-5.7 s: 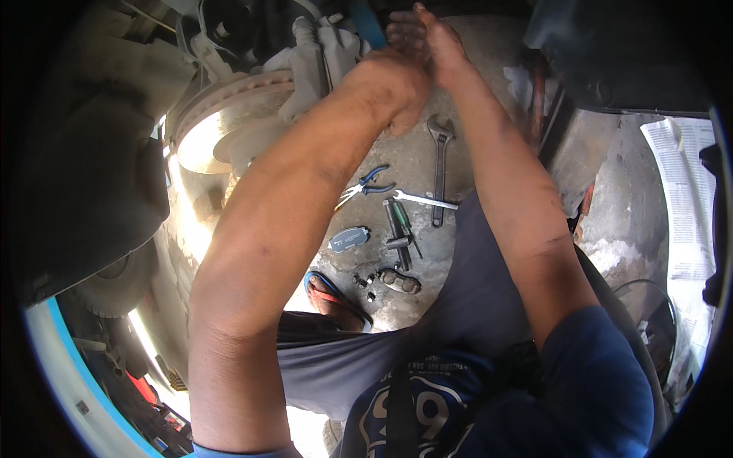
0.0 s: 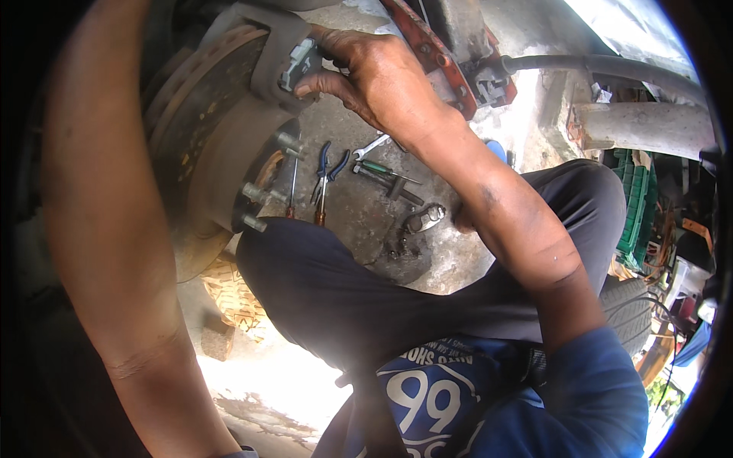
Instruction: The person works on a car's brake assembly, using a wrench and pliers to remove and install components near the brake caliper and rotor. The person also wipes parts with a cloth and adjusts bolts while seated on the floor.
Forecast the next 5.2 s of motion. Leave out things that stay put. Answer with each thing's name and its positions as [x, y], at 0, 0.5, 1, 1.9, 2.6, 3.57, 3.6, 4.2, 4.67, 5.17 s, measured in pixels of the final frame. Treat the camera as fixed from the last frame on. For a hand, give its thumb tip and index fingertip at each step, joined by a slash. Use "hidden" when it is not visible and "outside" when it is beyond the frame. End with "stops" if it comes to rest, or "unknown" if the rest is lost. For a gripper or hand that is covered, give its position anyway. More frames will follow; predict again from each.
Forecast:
grey metal brake caliper: hidden outside outside [292, 10] [279, 21] [297, 7] [304, 4] outside [289, 9] [290, 9]
large steel bolt tool with crosspiece: [391, 185] [391, 185] [391, 185] [391, 185] [391, 185] [391, 185] [391, 185] [391, 185] [404, 187] [417, 189]
right hand: [297, 97]/[308, 35] [280, 86]/[294, 37] outside outside outside outside/[342, 4] outside/[342, 3] outside [357, 170]/[341, 149] [359, 185]/[356, 183]

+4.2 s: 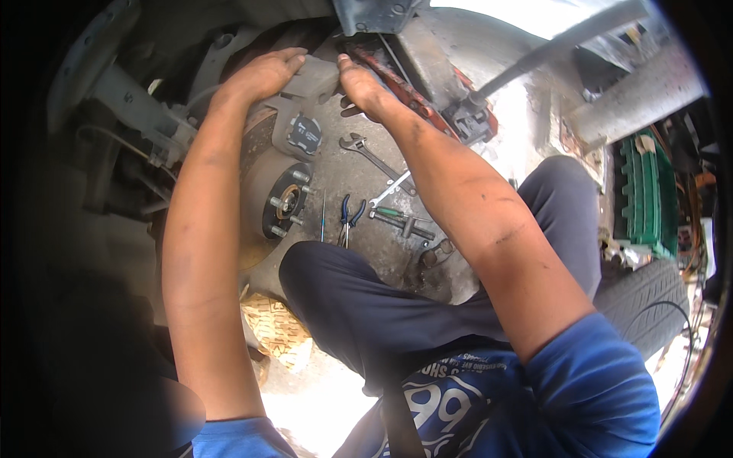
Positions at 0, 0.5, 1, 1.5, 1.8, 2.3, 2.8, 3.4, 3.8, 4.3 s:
grey metal brake caliper: [312, 80] [295, 93] [295, 93] [298, 92] [294, 81] stops
large steel bolt tool with crosspiece: [403, 226] [411, 223] [419, 219] [428, 216] [413, 157] [425, 135] [397, 150] [422, 136] [411, 140] [407, 142]
left hand: [303, 60]/[302, 53] [291, 61]/[282, 54] [266, 61]/[251, 60] [267, 63]/[250, 54] [338, 148]/[313, 163] [400, 127]/[402, 129] [391, 134]/[387, 137] [406, 125]/[403, 130] [379, 132]/[387, 129] [383, 129]/[386, 130]
right hand: [340, 55]/[332, 78] [372, 216]/[358, 200] [378, 231]/[376, 230] [424, 224]/[425, 216] [424, 165]/[429, 185] [455, 169]/[435, 177] [435, 181]/[428, 174] [439, 168]/[428, 168] [429, 162]/[420, 169] [428, 166]/[418, 164]

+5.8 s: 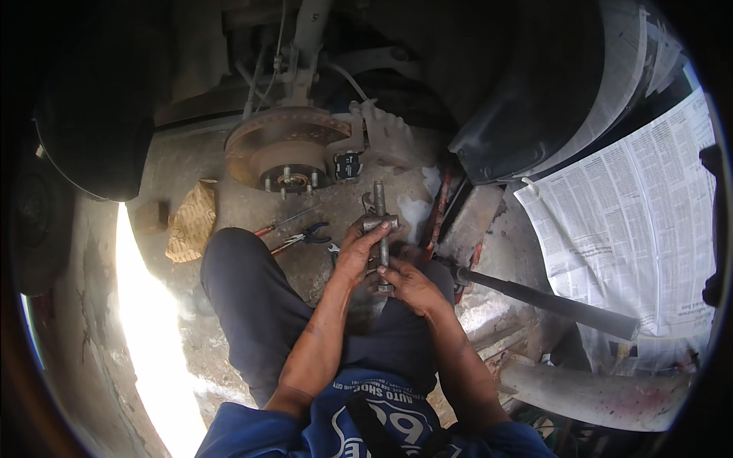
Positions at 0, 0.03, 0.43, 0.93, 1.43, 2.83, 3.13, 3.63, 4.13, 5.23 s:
grey metal brake caliper: [387, 135] [387, 135] [387, 135] [387, 135] [387, 135] [387, 135] [387, 135] [387, 135] [387, 135] [366, 122]
large steel bolt tool with crosspiece: [383, 235] [382, 235] [379, 231] [375, 227] [379, 228] [384, 235] [389, 232] [385, 232] [385, 232] [411, 247]
left hand: [386, 223]/[388, 219] [386, 222]/[388, 219] [384, 218]/[384, 214] [378, 212]/[382, 210] [386, 220]/[384, 214] [386, 221]/[389, 213] [392, 222]/[394, 216] [388, 218]/[389, 215] [388, 216]/[391, 212] [414, 153]/[415, 143]
right hand: [373, 272]/[372, 271] [373, 272]/[374, 271] [377, 267]/[376, 264] [378, 263]/[379, 260] [379, 268]/[384, 261] [376, 261]/[376, 247] [374, 260]/[379, 248] [378, 260]/[381, 256] [375, 263]/[377, 256] [398, 263]/[398, 276]

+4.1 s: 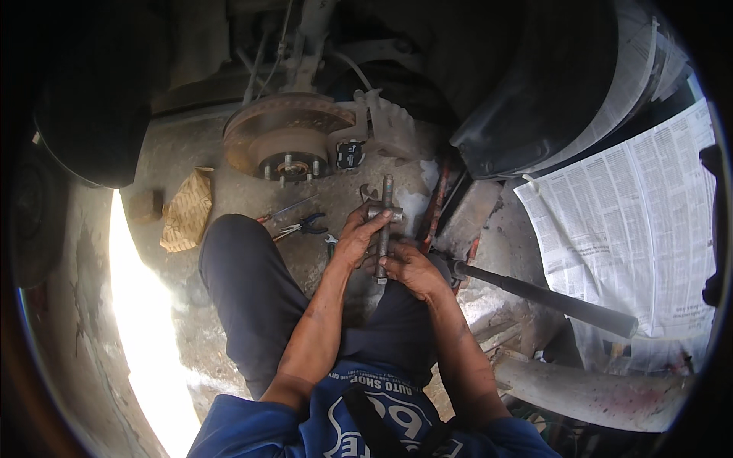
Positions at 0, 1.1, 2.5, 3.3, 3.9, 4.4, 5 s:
grey metal brake caliper: [389, 123] [368, 116] [367, 88] [366, 87] [365, 90] [371, 89] [356, 92]
large steel bolt tool with crosspiece: [385, 228] [410, 243] [410, 161] [420, 135] [393, 141] [372, 135] [378, 131]
left hand: [389, 211]/[391, 208] [415, 149]/[416, 139] [399, 71]/[398, 73] [401, 71]/[394, 75] [401, 72]/[397, 75] [403, 72]/[399, 74] [407, 103]/[398, 97]
right hand: [374, 259]/[376, 252] [397, 259]/[397, 272] [420, 152]/[389, 165] [424, 128]/[401, 145] [399, 122]/[376, 133] [365, 146]/[372, 144] [375, 136]/[358, 146]

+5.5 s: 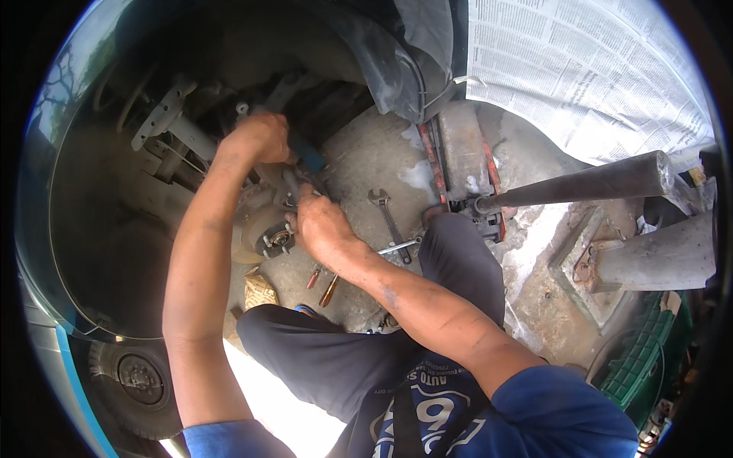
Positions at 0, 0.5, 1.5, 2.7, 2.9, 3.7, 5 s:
grey metal brake caliper: [266, 160] [271, 169] [272, 169] [274, 169] [273, 171] [275, 172] [270, 163]
left hand: [289, 163]/[273, 145] [289, 164]/[286, 150] [291, 167]/[287, 158] [291, 163]/[289, 155] [290, 165]/[288, 156] [289, 164]/[289, 156] [293, 160]/[295, 156]
right hand: [291, 218]/[307, 199] [296, 209]/[315, 205] [301, 204]/[307, 206] [296, 210]/[317, 201] [298, 209]/[318, 195] [292, 213]/[311, 201] [297, 208]/[310, 203]

